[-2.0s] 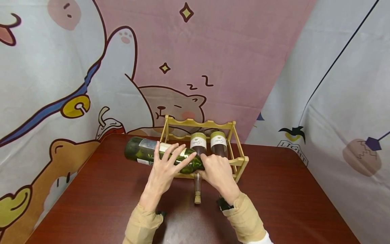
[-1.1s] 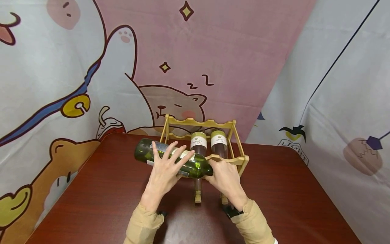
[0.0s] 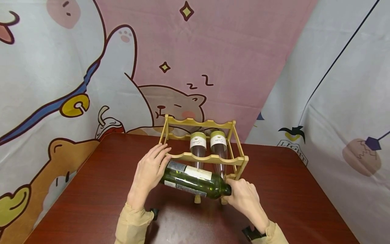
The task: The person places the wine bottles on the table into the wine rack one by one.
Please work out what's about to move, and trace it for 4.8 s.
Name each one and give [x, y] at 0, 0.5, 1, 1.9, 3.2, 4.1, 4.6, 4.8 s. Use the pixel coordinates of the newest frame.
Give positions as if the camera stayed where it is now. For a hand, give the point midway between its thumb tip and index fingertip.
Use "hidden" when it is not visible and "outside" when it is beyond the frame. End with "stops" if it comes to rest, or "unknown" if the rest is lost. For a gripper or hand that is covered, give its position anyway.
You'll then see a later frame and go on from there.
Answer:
dark green wine bottle: [196, 181] [198, 185] [197, 187] [197, 187] [187, 187] [181, 176] [177, 169] [176, 166]
right hand: [228, 195] [228, 201] [229, 208] [227, 213] [201, 219] [187, 207] [180, 198] [179, 195]

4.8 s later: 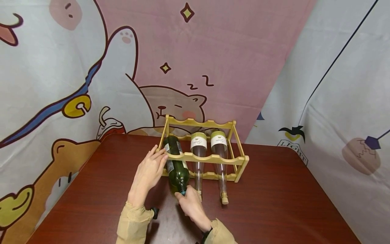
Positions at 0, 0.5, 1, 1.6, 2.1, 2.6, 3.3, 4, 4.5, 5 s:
dark green wine bottle: [177, 166] [177, 160] [178, 156] [180, 154] stops
right hand: [180, 195] [177, 187] [176, 182] [176, 178] [176, 177] [172, 176] [178, 170] [180, 169] stops

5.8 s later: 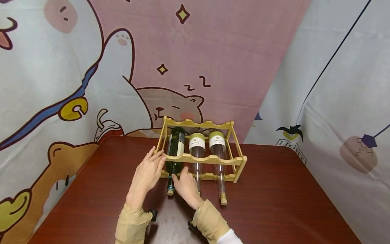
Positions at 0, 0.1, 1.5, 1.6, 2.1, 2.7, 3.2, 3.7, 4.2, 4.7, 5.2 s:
right hand: [178, 175] [177, 179] [172, 184] [172, 183] stops

